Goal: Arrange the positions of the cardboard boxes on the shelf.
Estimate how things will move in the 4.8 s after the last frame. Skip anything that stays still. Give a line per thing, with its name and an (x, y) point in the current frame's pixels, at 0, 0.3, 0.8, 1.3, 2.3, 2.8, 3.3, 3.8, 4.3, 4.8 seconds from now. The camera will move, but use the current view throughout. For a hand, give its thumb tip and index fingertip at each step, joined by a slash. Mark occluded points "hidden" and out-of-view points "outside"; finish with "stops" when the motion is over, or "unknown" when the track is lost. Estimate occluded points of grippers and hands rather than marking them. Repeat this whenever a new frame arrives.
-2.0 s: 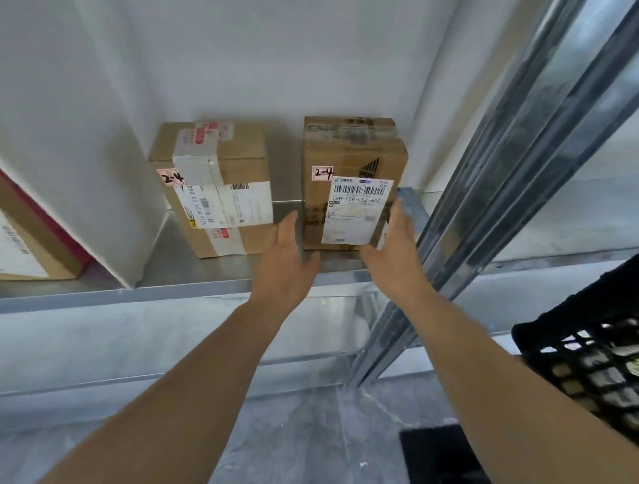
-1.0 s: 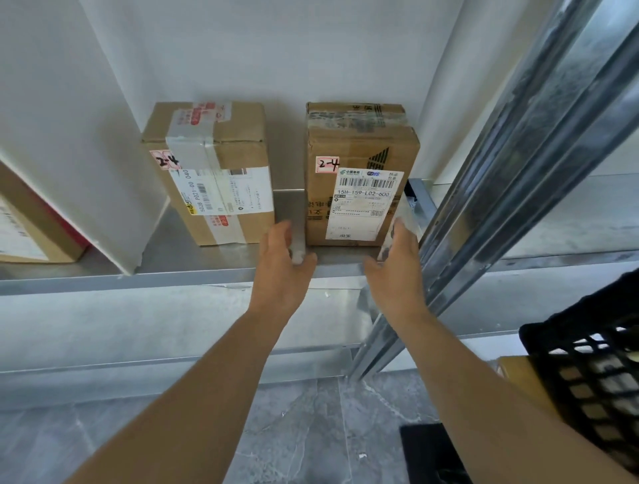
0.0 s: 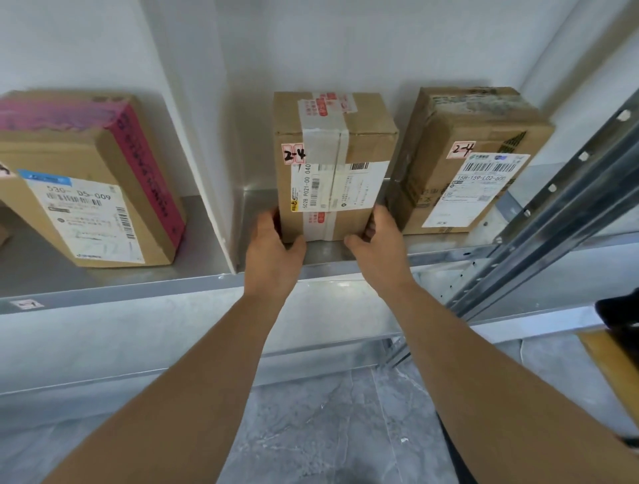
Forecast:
box with white and red tape, marked 2-4: (332, 168) (331, 169) (330, 190) (330, 190) (330, 190) (330, 190) (330, 190) (330, 190) hidden hidden
box with pink tape, marked 2-3: (90, 182) (90, 182) (90, 182) (90, 182) (123, 179) (156, 193) stops
left hand: (298, 237)/(282, 213) (297, 237)/(279, 217) (292, 294)/(260, 261) (90, 283)/(47, 256) (91, 259)/(61, 225) outside outside outside outside outside
right hand: (345, 240)/(356, 208) (344, 234)/(355, 211) (330, 288)/(343, 243) (170, 290)/(185, 237) (143, 260)/(165, 213) (68, 306)/(94, 258) outside outside outside outside

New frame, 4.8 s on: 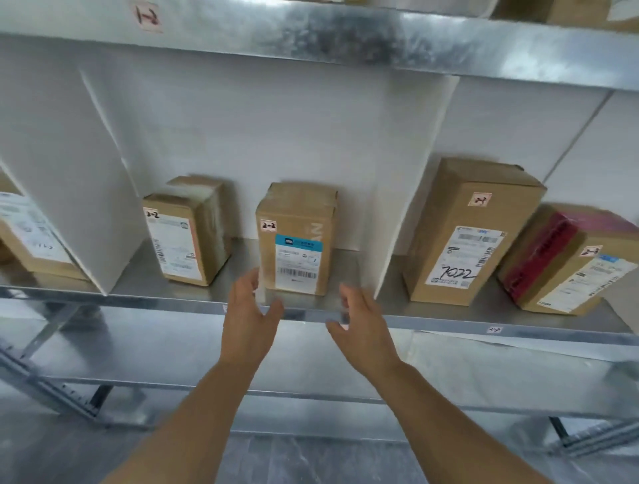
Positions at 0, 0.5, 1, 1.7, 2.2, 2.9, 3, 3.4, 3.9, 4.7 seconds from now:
box with blue-striped label, marked 2-2: (298, 239) (300, 237) (308, 239) (318, 242) stops
box marked 0325: (30, 230) (30, 230) (30, 230) (30, 230) (30, 230) (30, 230) (30, 230) (30, 230) (30, 230) outside
left hand: (282, 294)/(262, 266) (274, 278)/(269, 260) (274, 283)/(270, 273) (228, 305)/(220, 280) (168, 267)/(160, 240) (176, 280)/(170, 254) (176, 281)/(171, 255) (138, 308)/(133, 274) (7, 310)/outside (22, 260)/(15, 232)
right hand: (325, 317)/(337, 282) (310, 290)/(322, 263) (322, 290)/(328, 274) (293, 321)/(311, 293) (199, 282)/(221, 255) (194, 283)/(209, 254) (195, 283)/(210, 254) (175, 305)/(202, 274) (30, 324)/(62, 282) (52, 277)/(77, 242)

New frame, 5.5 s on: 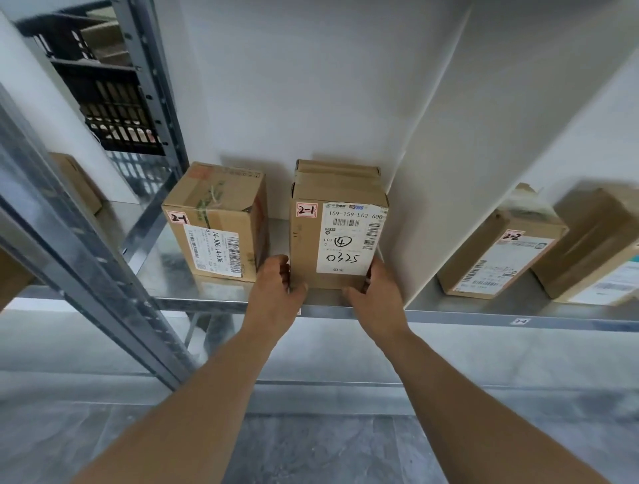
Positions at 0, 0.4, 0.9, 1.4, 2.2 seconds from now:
small box with green and red markings, marked 2-1: (218, 223) (218, 223) (226, 220) (218, 225) (205, 227)
left hand: (305, 284)/(295, 263) (233, 311)/(221, 282) (204, 268)/(185, 240) (200, 272)/(186, 257) (261, 305)/(248, 275)
right hand: (347, 291)/(357, 254) (314, 324)/(331, 286) (245, 266)/(258, 245) (242, 274)/(250, 246) (308, 322)/(318, 291)

